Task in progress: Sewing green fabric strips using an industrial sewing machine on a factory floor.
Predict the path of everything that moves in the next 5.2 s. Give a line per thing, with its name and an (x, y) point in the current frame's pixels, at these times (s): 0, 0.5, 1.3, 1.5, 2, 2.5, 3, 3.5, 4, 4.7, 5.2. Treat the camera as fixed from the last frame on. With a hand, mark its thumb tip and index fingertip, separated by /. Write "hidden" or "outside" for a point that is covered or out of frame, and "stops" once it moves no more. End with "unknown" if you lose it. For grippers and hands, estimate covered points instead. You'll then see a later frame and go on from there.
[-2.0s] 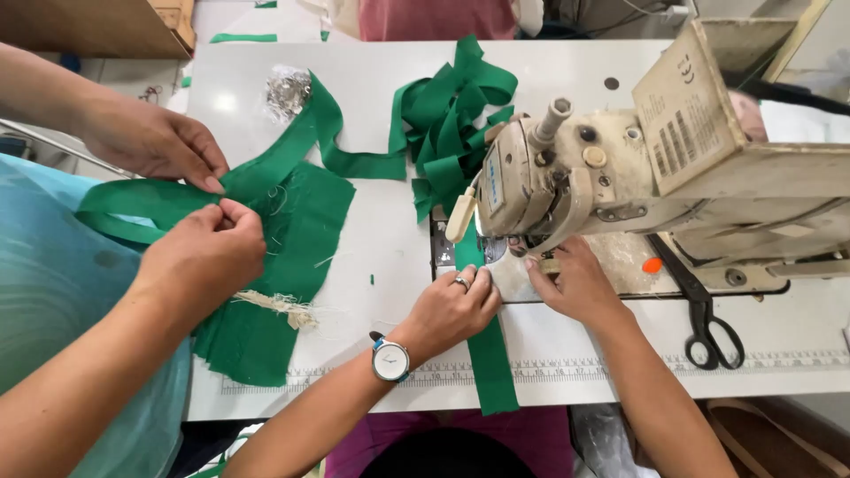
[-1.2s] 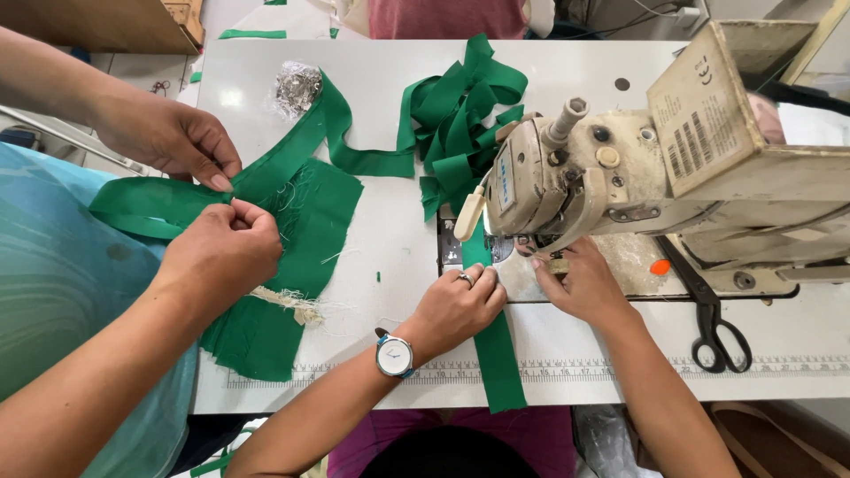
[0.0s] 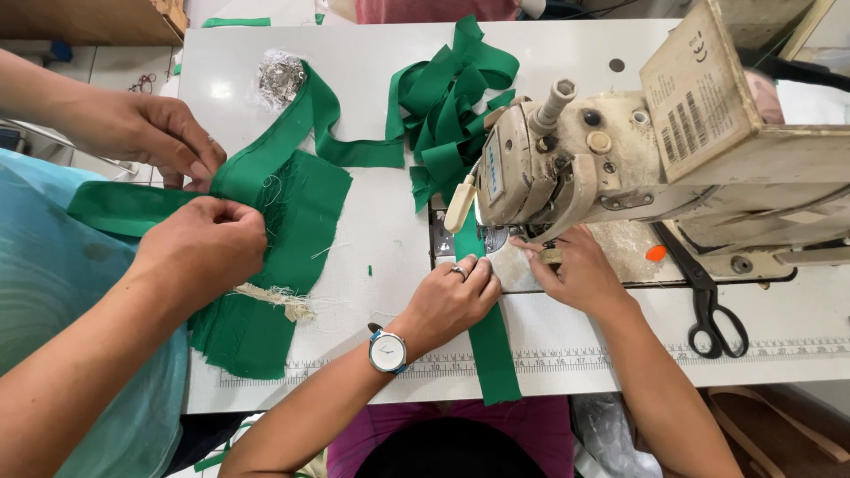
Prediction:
green fabric strip: (486, 324) (487, 324) (483, 321) (481, 317) (481, 318) (481, 320) (482, 321) (481, 320) (481, 319) (481, 328) (479, 296)
left hand: (490, 282)/(494, 275) (492, 283)/(492, 276) (499, 293)/(488, 295) (494, 293)/(487, 290) (494, 294)/(491, 286) (497, 293)/(492, 286) (496, 292)/(493, 289) (497, 293)/(494, 287) (495, 293)/(493, 286) (491, 286)/(485, 295) (495, 301)/(498, 295)
right hand: (528, 250)/(516, 243) (530, 250)/(515, 245) (525, 256)/(507, 243) (524, 254)/(505, 240) (523, 254)/(505, 237) (526, 252)/(506, 236) (526, 253)/(507, 236) (526, 253)/(507, 235) (526, 253)/(508, 236) (527, 255)/(511, 239) (528, 268)/(497, 252)

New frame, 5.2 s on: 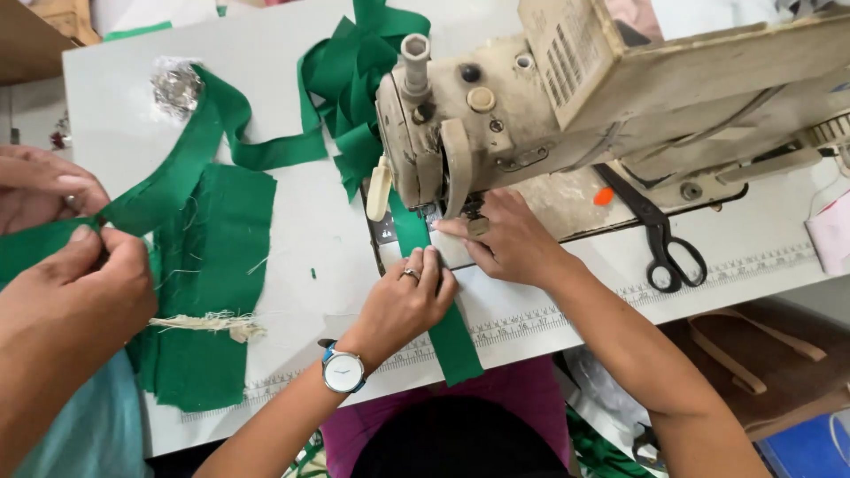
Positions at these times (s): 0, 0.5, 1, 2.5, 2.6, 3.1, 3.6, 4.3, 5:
green fabric strip: (425, 272) (418, 259) (406, 241) (406, 239) (405, 237) (397, 221) stops
left hand: (442, 274)/(444, 268) (443, 273)/(444, 269) (437, 264)/(439, 253) (435, 272)/(438, 264) (434, 267)/(437, 258) (427, 253)/(436, 247) (423, 265)/(435, 259) (422, 272)/(434, 259) (423, 259)/(429, 257)
right hand: (469, 234)/(434, 224) (453, 241)/(423, 237) (454, 238)/(413, 227) (453, 243)/(418, 239) (456, 238)/(417, 235) (460, 233)/(422, 224) (458, 242)/(422, 240) (455, 243)/(419, 245) (457, 240)/(414, 239)

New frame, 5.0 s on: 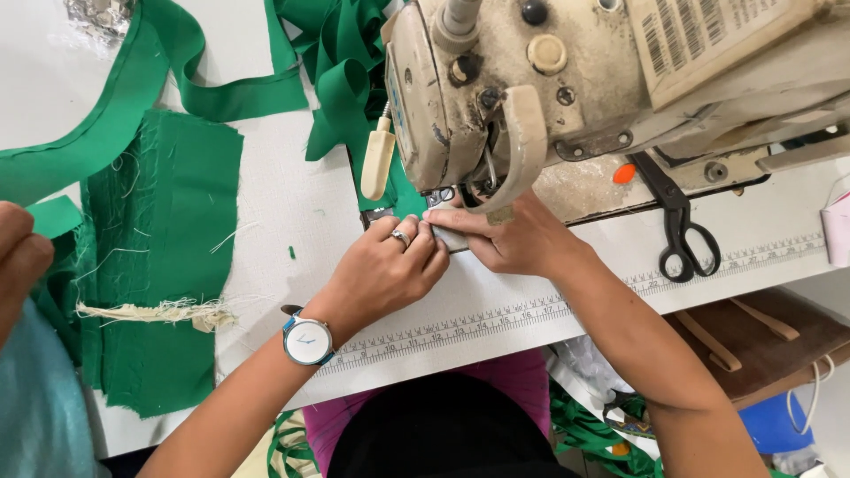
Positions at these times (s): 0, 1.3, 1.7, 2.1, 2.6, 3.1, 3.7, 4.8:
green fabric strip: (405, 202) (404, 187) (405, 184) (395, 174) stops
green fabric strip: hidden hidden hidden hidden (167, 192) (460, 383) (475, 340) (458, 363)
left hand: (432, 243)/(438, 242) (432, 255)/(431, 222) (421, 232)/(428, 202) (351, 201)/(347, 211) (194, 214)/(193, 215) (426, 378)/(426, 372) (465, 374)/(440, 375) (428, 332)/(430, 325)
right hand: (470, 223)/(423, 221) (470, 215)/(410, 201) (467, 209)/(416, 195) (477, 209)/(419, 199) (484, 209)/(454, 199) (484, 403)/(419, 327) (498, 410)/(468, 308) (481, 346)/(473, 330)

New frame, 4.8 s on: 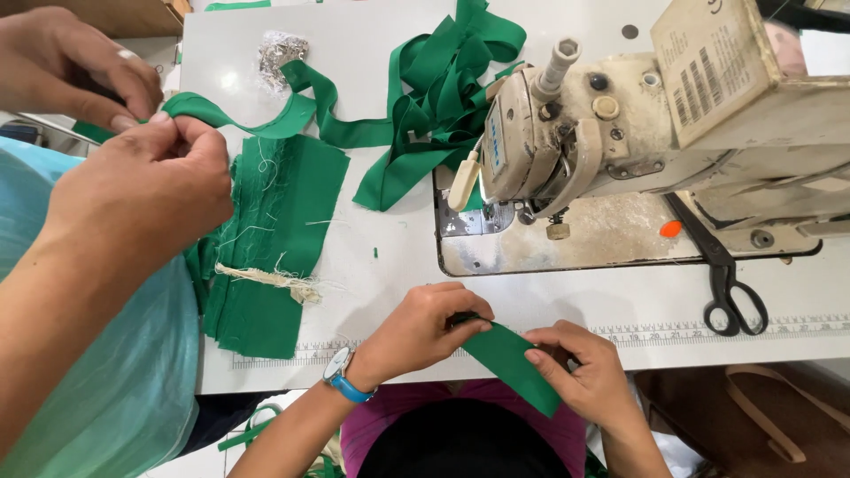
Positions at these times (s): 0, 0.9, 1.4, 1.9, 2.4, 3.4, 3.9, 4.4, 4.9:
green fabric strip: (509, 361) (500, 342) (498, 341) (498, 339) (505, 342) (497, 326) (493, 323) (491, 321) (499, 323)
left hand: (488, 325)/(490, 320) (491, 310)/(490, 291) (481, 308)/(486, 287) (485, 304)/(493, 305) (493, 315)/(498, 305) (484, 282)/(489, 272) (478, 271)/(483, 268) (481, 261)/(485, 262) (497, 293)/(494, 265)
right hand: (530, 354)/(523, 340) (518, 315)/(517, 295) (523, 307)/(511, 296) (524, 305)/(510, 289) (534, 309)/(517, 300) (511, 276)/(504, 272) (507, 271)/(504, 266) (507, 267)/(506, 263) (509, 284)/(510, 272)

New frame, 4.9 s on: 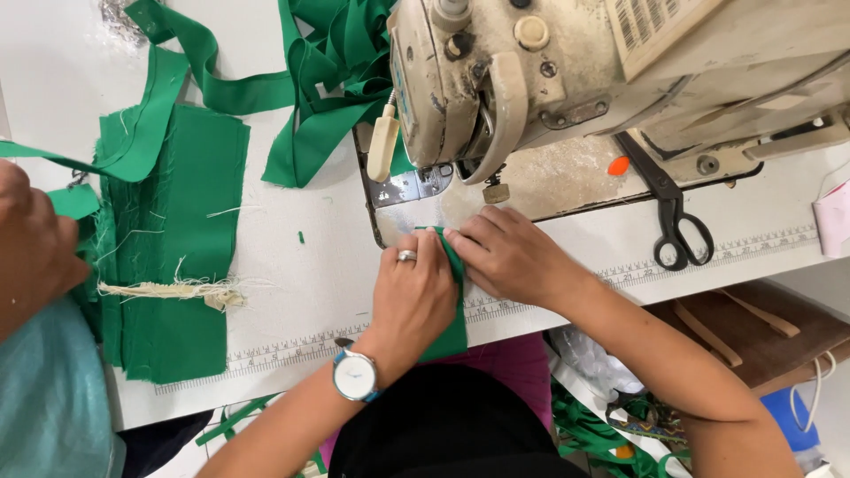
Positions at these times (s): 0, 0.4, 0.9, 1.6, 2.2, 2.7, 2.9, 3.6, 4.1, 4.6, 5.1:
green fabric strip: (449, 299) (381, 308) (336, 258) (327, 255) (318, 272) (318, 272) (318, 271) (321, 269) (320, 268) (324, 277) (329, 280)
left hand: (444, 266)/(436, 236) (411, 249)/(431, 213) (398, 213)/(431, 196) (394, 213)/(427, 203) (422, 225)/(429, 213) (423, 229)/(431, 212) (422, 228)/(428, 210) (423, 226)/(435, 206) (424, 225)/(433, 210) (426, 220)/(432, 191) (425, 227)/(435, 218)
right hand: (455, 255)/(455, 241) (455, 259)/(449, 240) (450, 243)/(439, 228) (443, 235)/(429, 221) (435, 245)/(437, 240) (443, 236)/(441, 230) (450, 228)/(444, 227) (452, 224)/(442, 223) (443, 226)/(439, 221) (453, 223)/(448, 221) (451, 229)/(440, 224)

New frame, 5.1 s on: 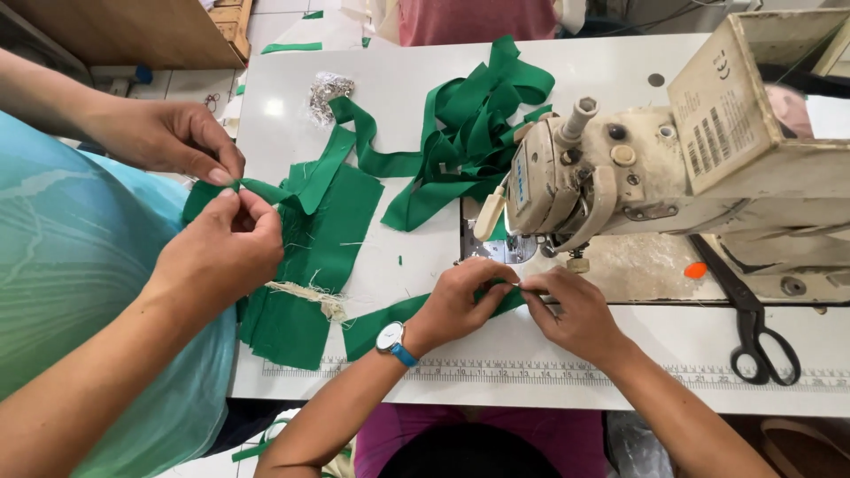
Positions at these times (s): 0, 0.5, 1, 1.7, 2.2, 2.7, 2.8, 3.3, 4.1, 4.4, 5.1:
green fabric strip: (418, 312) (417, 313) (415, 312) (417, 310) (452, 315) (433, 306) (437, 307) (423, 296) (423, 258) (424, 255) (422, 249)
left hand: (506, 285)/(517, 279) (510, 290)/(512, 283) (507, 284)/(515, 274) (498, 281)/(507, 272) (493, 281)/(504, 279) (495, 270)/(500, 251) (497, 269)/(503, 255) (507, 280)/(510, 272) (500, 270)/(512, 247) (505, 276)/(512, 248) (503, 277)/(508, 248)
right hand: (526, 293)/(518, 286) (518, 303)/(518, 285) (522, 287)/(517, 283) (525, 287)/(518, 277) (525, 286)/(514, 289) (517, 297)/(510, 291) (521, 298)/(508, 291) (516, 293)/(516, 298) (524, 286)/(505, 271) stops

